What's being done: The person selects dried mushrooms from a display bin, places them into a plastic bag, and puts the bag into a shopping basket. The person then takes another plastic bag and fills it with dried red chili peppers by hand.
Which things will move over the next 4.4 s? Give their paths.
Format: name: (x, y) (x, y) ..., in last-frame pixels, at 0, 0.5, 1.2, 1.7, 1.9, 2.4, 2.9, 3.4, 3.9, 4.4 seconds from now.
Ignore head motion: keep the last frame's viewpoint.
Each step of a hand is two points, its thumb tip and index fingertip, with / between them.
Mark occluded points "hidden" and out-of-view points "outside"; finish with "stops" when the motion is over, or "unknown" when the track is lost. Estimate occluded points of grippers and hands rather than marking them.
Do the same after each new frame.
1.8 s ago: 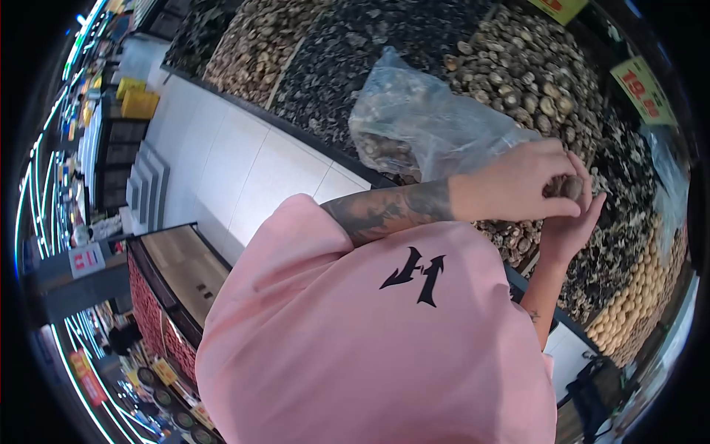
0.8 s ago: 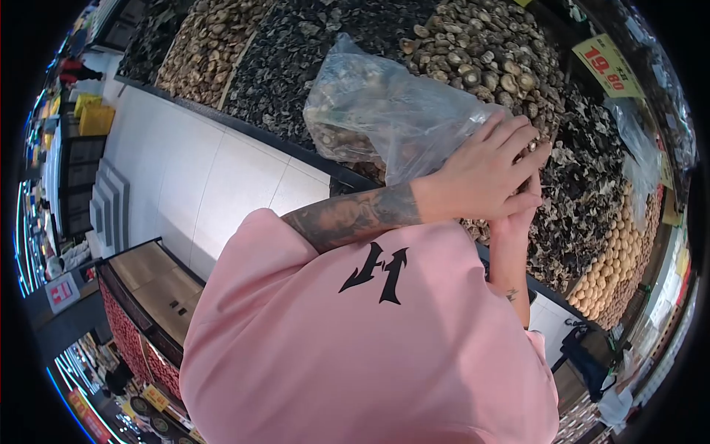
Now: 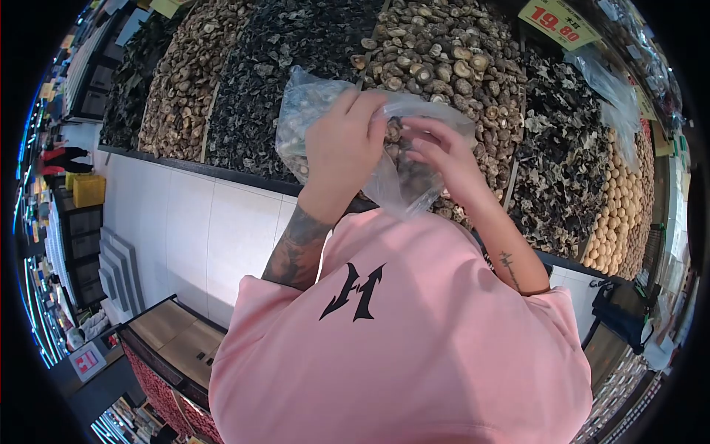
clear plastic bag with dried mushrooms: (386, 147) (392, 150) (359, 134) (319, 130) (422, 177) (464, 155) (501, 247) (543, 272) (452, 168) (433, 139)
left hand: (378, 118)/(380, 102) (383, 124)/(387, 111) (283, 85)/(291, 66) (329, 112)/(323, 110) (455, 211)/(464, 194) (409, 83)/(402, 48) (519, 233)/(508, 233) (489, 239)/(495, 234) (329, 102)/(344, 104) (412, 125)/(415, 104)
right hand: (416, 139)/(413, 116) (479, 158)/(482, 144) (389, 135)/(377, 156) (384, 187)/(411, 125) (412, 223)/(436, 167) (460, 161)/(450, 148) (541, 257)/(522, 250) (585, 275)/(574, 264) (461, 154)/(463, 144) (431, 149)/(456, 77)

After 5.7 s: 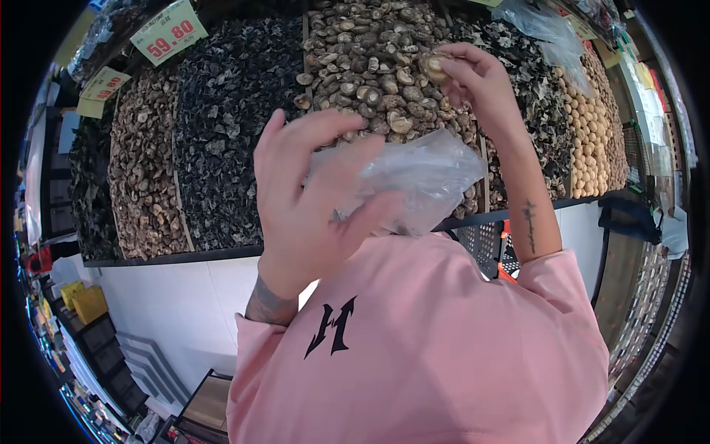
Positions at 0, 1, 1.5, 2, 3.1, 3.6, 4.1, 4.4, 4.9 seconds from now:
clear plastic bag with dried mushrooms: (416, 181) (416, 181) (416, 181) (416, 181) (416, 181) (395, 180) (385, 242) (380, 227) (418, 243)
dried shiitake mushroom: (435, 69) (435, 120) (388, 214) (385, 210) (377, 203) hidden hidden hidden hidden
dried shiitake mushroom: hidden hidden hidden (445, 62) (453, 79) hidden hidden hidden hidden
left hand: (391, 192)/(375, 152) (400, 198)/(379, 117) (382, 243)/(389, 241) (373, 241)/(376, 240) (373, 237)/(376, 229) (371, 209)/(368, 200) (393, 263)/(400, 216) (395, 253)/(394, 208) (431, 273)/(436, 225)
right hand: (440, 64)/(434, 57) (438, 159)/(452, 76) (414, 223)/(398, 197) (437, 66)/(442, 54) (444, 90)/(439, 62) (436, 214)/(446, 119) (395, 265)/(382, 219) (374, 251)/(375, 179) (362, 249)/(365, 190)

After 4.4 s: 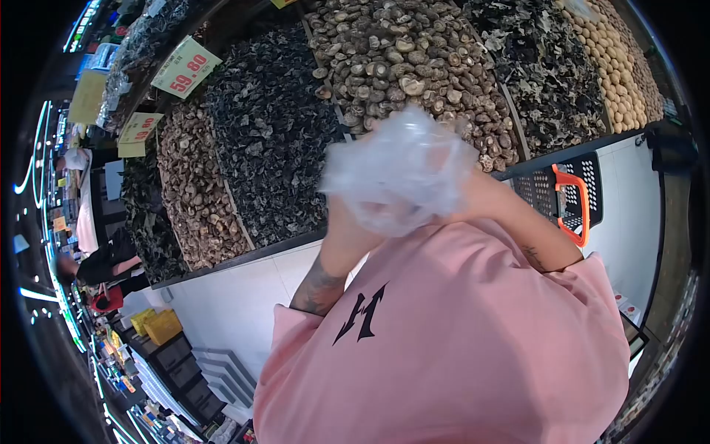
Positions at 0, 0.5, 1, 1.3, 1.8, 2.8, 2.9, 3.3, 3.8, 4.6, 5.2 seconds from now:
clear plastic bag with dried mushrooms: (397, 174) (431, 178) (423, 160) (430, 117) (447, 145) (574, 149) (585, 169) (611, 190) (592, 226) (581, 223) (586, 187)
black shopping basket with orange handle: (558, 198) (558, 198) (558, 198) (558, 198) (558, 198) (558, 198) (558, 198) (558, 198) (558, 198) (569, 197) (581, 182)
left hand: (415, 196)/(400, 150) (450, 207)/(439, 155) (348, 141)/(368, 128) (225, 214)/(278, 199) (363, 116)/(408, 115) (598, 72)/(606, 101) (617, 97)/(616, 116) (633, 150)/(633, 172) (631, 160)/(628, 176) (599, 212)/(591, 198) (617, 204)/(611, 193)
right hand: (400, 201)/(380, 131) (383, 197)/(372, 142) (411, 197)/(395, 143) (417, 112)/(411, 79) (471, 142)/(456, 117) (649, 178)/(650, 179) (651, 188)/(653, 180) (671, 226)/(660, 216) (638, 227)/(630, 215) (606, 216)/(604, 218) (624, 202)/(622, 194)

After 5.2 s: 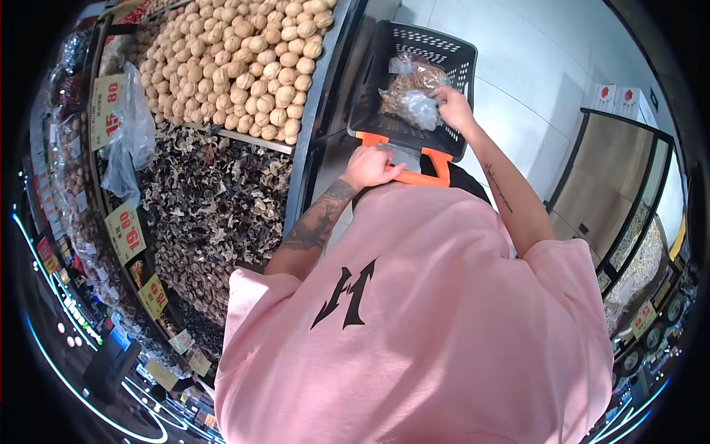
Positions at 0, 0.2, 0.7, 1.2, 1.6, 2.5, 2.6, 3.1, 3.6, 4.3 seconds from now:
clear plastic bag with dried mushrooms: (413, 107) outside stops
black shopping basket with orange handle: (415, 92) (415, 81) (432, 35) outside outside outside outside outside outside outside
left hand: (402, 168)/(383, 166) (400, 139)/(387, 142) (409, 52)/(404, 57) outside outside outside outside (159, 110)/(135, 118) (128, 143)/(131, 145) (130, 148)/(128, 154)
right hand: (443, 103)/(435, 92) (455, 119)/(453, 118) (466, 102)/(461, 78) (460, 10)/outside outside outside outside outside outside outside

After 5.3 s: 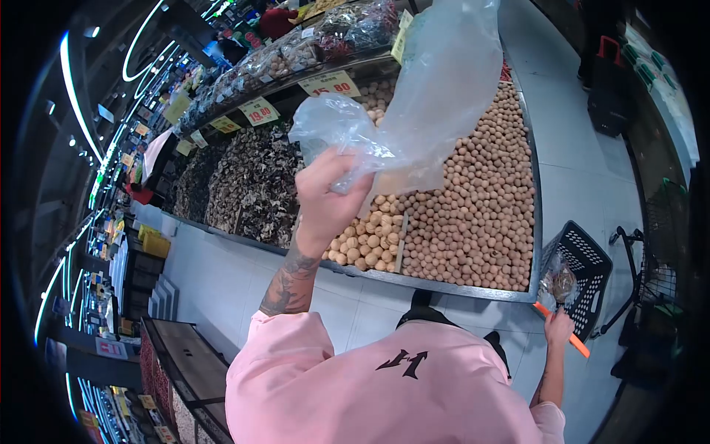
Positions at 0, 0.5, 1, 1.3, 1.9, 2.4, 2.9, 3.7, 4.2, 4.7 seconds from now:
black shopping basket with orange handle: (570, 280) (588, 266) (568, 221) (564, 201) (573, 180) (559, 168) (546, 128) (534, 97) (513, 65) (513, 65)
clear plastic bag: (438, 94) (639, 217) (648, 238) (634, 197) (596, 108) (571, 79) (486, 53) (471, 36) (512, 17) (500, 22)
clear plastic bag: (338, 131) (551, 269) (550, 250) (543, 234) (566, 203) (555, 166) (503, 136) (499, 125) (478, 121) (478, 121)
left hand: (368, 172)/(365, 163) (578, 273)/(582, 263) (612, 263)/(612, 254) (602, 222)/(600, 215) (592, 142)/(585, 138) (568, 105)/(561, 105) (472, 71)/(469, 74) (444, 25)/(439, 34) (496, 12)/(490, 16) (491, 18)/(474, 20)
right hand: (552, 315)/(558, 318) (574, 306)/(581, 311) (592, 273)/(599, 268) (592, 246)/(598, 242) (584, 214)/(586, 209) (580, 188)/(586, 186) (561, 131)/(569, 130) (542, 92)/(548, 93) (539, 58)/(527, 41) (516, 31)/(516, 34)

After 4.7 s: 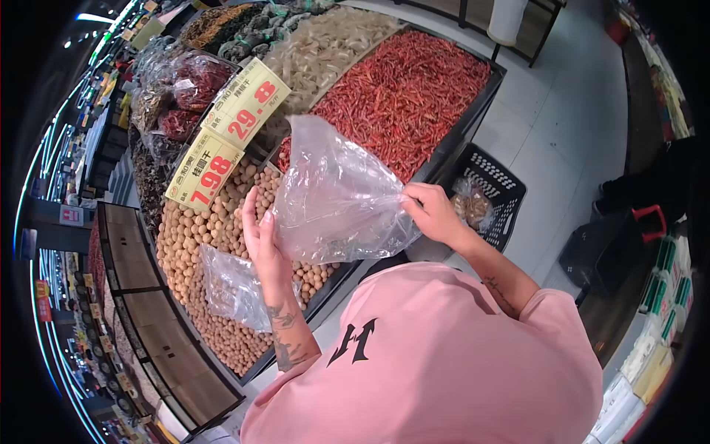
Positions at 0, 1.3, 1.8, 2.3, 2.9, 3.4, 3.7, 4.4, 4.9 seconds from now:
clear plastic bag: (335, 198) (256, 190) (326, 166) (284, 158) (292, 179) (279, 193) (271, 198) (285, 170) (295, 149)
handful of dried red chili peppers: hidden hidden hidden hidden hidden hidden hidden (344, 79) (318, 156)
left hand: (269, 214)/(255, 190) (221, 204)/(225, 204) (279, 160)/(276, 167) (274, 136)/(257, 124) (280, 194)/(282, 204) (282, 180)/(284, 190) (274, 175)/(278, 186) (278, 161)/(272, 161) (283, 140)/(280, 142)
right hand: (403, 203)/(406, 203) (285, 182)/(290, 188) (347, 151)/(348, 155) (327, 156)/(324, 159) (336, 123)/(334, 113) (344, 126)/(340, 111) (339, 113)/(338, 107) (332, 82)/(336, 83) (298, 155)/(301, 162)

